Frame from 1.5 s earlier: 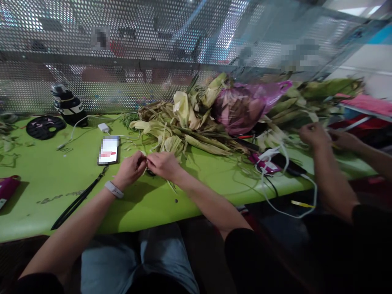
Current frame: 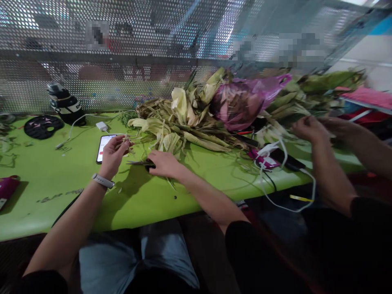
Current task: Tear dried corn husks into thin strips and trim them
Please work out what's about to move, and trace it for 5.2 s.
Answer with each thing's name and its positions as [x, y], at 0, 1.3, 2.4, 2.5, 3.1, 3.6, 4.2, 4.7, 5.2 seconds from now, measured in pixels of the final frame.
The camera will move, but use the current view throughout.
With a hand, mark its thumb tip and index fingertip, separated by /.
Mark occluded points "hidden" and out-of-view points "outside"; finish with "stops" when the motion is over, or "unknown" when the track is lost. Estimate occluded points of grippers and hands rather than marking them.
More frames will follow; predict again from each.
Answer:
black-handled scissors: [145, 164] [151, 151] [150, 151] [150, 151] [150, 151] [153, 146] [149, 156] [156, 142] [146, 150]
left hand: [129, 142]/[127, 138] [134, 147]/[133, 141] [136, 147]/[136, 142] [136, 147]/[136, 142] [136, 147]/[136, 142] [132, 145]/[131, 140] [133, 146]/[131, 143] [123, 140]/[118, 137] [125, 141]/[119, 137]
right hand: [150, 165]/[150, 161] [148, 153]/[153, 159] [146, 155]/[153, 158] [146, 155]/[153, 158] [146, 156]/[153, 159] [150, 149]/[157, 150] [151, 162]/[155, 160] [154, 148]/[157, 150] [146, 154]/[152, 160]

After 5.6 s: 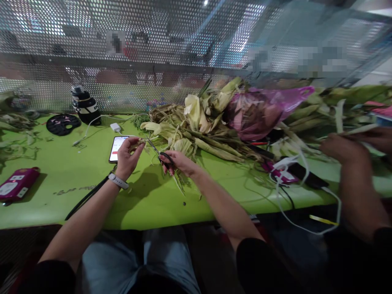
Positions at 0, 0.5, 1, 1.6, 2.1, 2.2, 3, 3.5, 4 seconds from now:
black-handled scissors: [160, 154] [161, 152] [161, 152] [166, 147] [161, 151] [160, 152] stops
left hand: [144, 146]/[140, 141] [145, 146]/[141, 142] [145, 147]/[142, 142] [142, 144]/[137, 142] [142, 147]/[138, 145] [142, 146]/[137, 145] [137, 142]/[135, 139] [137, 142]/[134, 140] [140, 144]/[137, 140]
right hand: [159, 157]/[163, 163] [158, 155]/[162, 162] [158, 154]/[163, 161] [162, 149]/[168, 154] [160, 156]/[164, 159] [160, 157]/[164, 159] [159, 158]/[164, 160] [158, 157]/[163, 162] [158, 154]/[162, 162]

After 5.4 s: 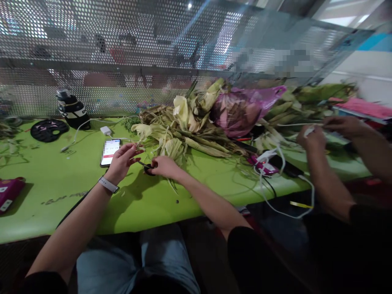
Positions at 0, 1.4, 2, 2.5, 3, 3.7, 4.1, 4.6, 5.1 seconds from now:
small knotted piece of corn husk strips: [138, 146] [149, 154] [143, 148] [133, 142] [148, 154] stops
left hand: [136, 149]/[135, 147] [151, 158]/[152, 154] [140, 150]/[144, 151] [132, 144]/[136, 142] [144, 157]/[145, 164] [143, 157]/[144, 163] [142, 157]/[144, 163] [147, 156]/[146, 164] [147, 156]/[146, 164]
right hand: [147, 172]/[152, 169] [147, 157]/[148, 159] [152, 156]/[150, 156] [145, 176]/[148, 173] [155, 152]/[148, 149] [152, 157]/[149, 155] [153, 157]/[148, 154] [152, 158]/[148, 158] [152, 159]/[149, 160]

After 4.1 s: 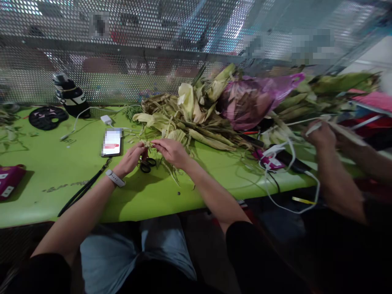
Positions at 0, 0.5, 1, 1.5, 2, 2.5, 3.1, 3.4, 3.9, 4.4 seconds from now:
left hand: [143, 148]/[146, 154] [148, 147]/[147, 155] [149, 147]/[147, 155] [150, 149]/[149, 155] [151, 153]/[151, 156] [148, 156]/[149, 158] [149, 151]/[151, 148] [148, 150]/[150, 146] [150, 153]/[152, 146] [150, 154]/[151, 151]
right hand: [154, 148]/[150, 144] [153, 149]/[149, 148] [153, 150]/[150, 151] [154, 149]/[153, 150] [153, 151]/[152, 152] [152, 154]/[151, 154] [160, 144]/[156, 145] [157, 149]/[154, 147] [156, 148]/[154, 150] [153, 152]/[152, 153]

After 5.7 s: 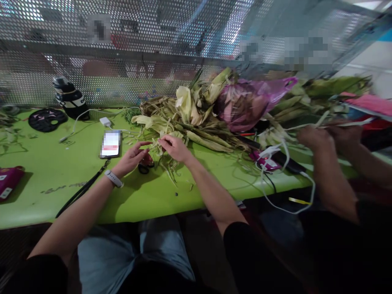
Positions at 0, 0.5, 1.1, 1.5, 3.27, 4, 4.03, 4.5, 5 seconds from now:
small knotted piece of corn husk strips: [155, 145] [140, 147] [149, 146] [148, 147] hidden hidden hidden hidden hidden
left hand: [149, 150]/[152, 145] [141, 147]/[142, 146] [146, 149]/[146, 149] [145, 149]/[145, 149] unknown
right hand: [158, 140]/[161, 147] [164, 135]/[166, 141] [155, 142]/[156, 145] [153, 150]/[153, 151] [158, 140]/[157, 143] [161, 145]/[160, 145] [163, 141]/[163, 141] [175, 141]/[177, 137] [177, 140]/[176, 140]

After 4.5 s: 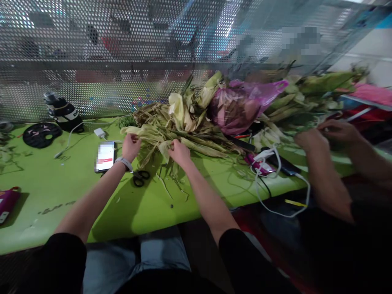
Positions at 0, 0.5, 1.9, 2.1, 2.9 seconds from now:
long pale green corn husk: [141, 133] [141, 134] [146, 131] [148, 133] [164, 115]
broad shredded corn husk: [165, 149] [165, 146] [160, 158] stops
left hand: [143, 138]/[140, 136] [164, 149]/[159, 151] [156, 151]/[155, 144] [155, 149]/[156, 142] [162, 142]/[163, 135]
right hand: [170, 150]/[171, 145] [171, 149]/[170, 148] [166, 150]/[166, 144] [164, 149]/[168, 139] [170, 135]/[164, 140]

